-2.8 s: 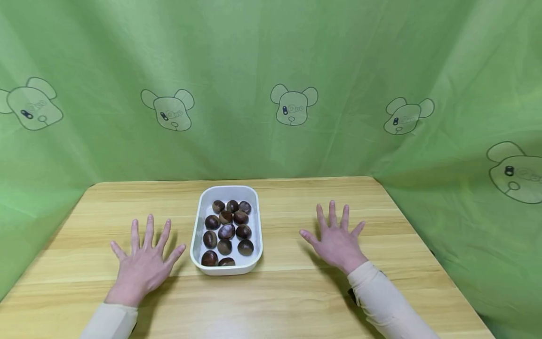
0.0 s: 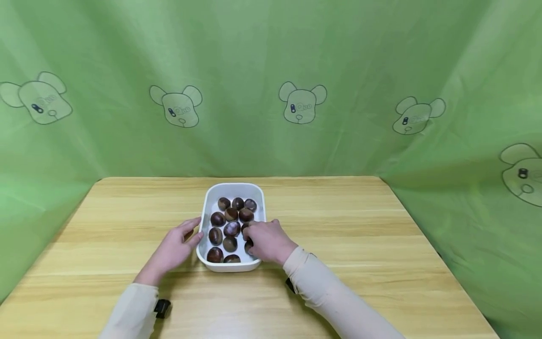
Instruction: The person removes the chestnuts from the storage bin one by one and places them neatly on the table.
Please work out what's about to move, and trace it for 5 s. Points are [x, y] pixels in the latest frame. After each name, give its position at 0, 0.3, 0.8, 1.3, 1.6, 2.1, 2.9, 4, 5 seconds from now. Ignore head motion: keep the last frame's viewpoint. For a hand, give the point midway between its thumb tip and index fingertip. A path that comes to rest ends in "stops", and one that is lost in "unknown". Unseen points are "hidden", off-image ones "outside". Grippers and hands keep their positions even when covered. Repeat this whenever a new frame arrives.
brown chestnut: [249, 247] [247, 247] [247, 242] [248, 231] [250, 228] [263, 212] [294, 208] stops
right hand: [263, 246] [262, 245] [258, 239] [255, 230] [258, 227] [272, 211] [303, 206] stops

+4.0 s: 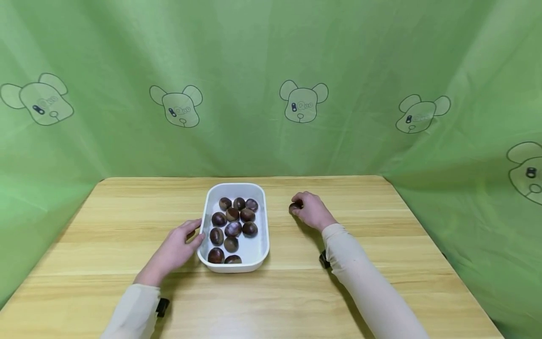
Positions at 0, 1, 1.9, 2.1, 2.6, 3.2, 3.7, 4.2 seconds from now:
right hand: [305, 206] [303, 205] [275, 205] [267, 210] [256, 222] [257, 227] stops

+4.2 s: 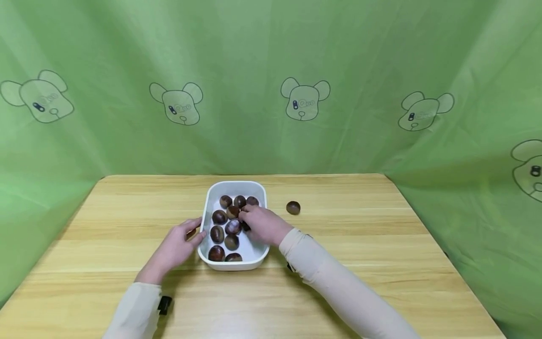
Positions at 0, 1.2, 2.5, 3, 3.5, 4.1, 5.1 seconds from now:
brown chestnut: [246, 226] [258, 202] [303, 198] [313, 202] [315, 204] [314, 206] [311, 208]
right hand: [258, 225] [267, 203] [313, 197] [323, 201] [324, 203] stops

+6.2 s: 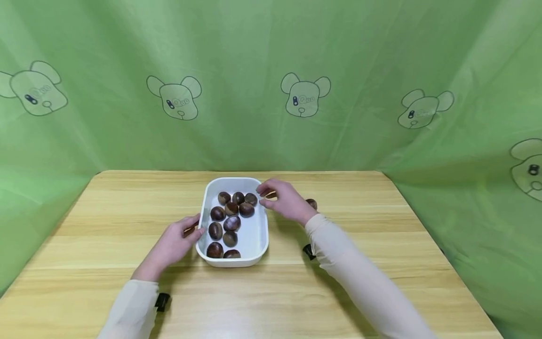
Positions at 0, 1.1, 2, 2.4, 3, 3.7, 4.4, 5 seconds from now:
brown chestnut: [246, 210] [243, 208] [242, 208] [244, 203] [248, 198] [268, 187] [294, 183] [323, 187]
right hand: [272, 196] [256, 208] [254, 207] [253, 205] [258, 196] [281, 186] [307, 181] [335, 184]

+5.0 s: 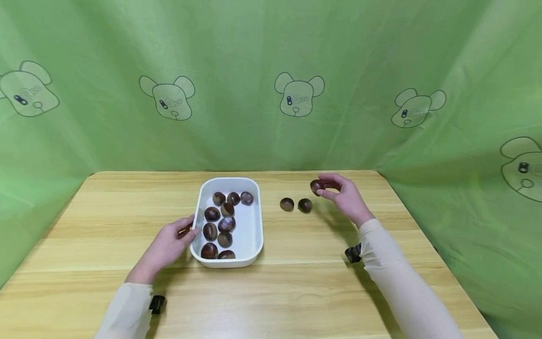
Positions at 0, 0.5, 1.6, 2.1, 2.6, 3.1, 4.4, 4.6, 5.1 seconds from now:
brown chestnut: [318, 186] [327, 198] [326, 206] stops
right hand: [330, 183] [338, 195] [336, 202] [337, 196] [312, 188] [261, 200] [238, 222] stops

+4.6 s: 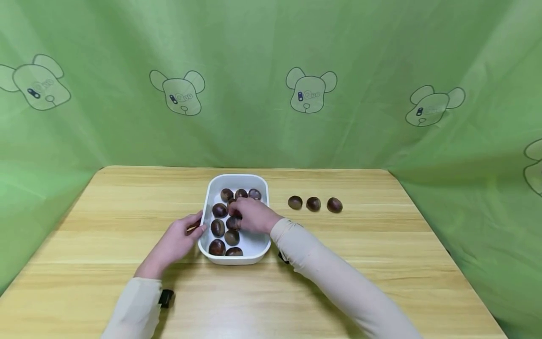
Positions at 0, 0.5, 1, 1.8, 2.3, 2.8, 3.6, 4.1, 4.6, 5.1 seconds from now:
purplish brown chestnut: [233, 223] [233, 223] [233, 215] [252, 193] [281, 179] [313, 182] [351, 196] [354, 204] stops
right hand: [246, 220] [247, 222] [244, 215] [263, 194] [292, 179] [322, 181] [361, 194] [365, 201] stops

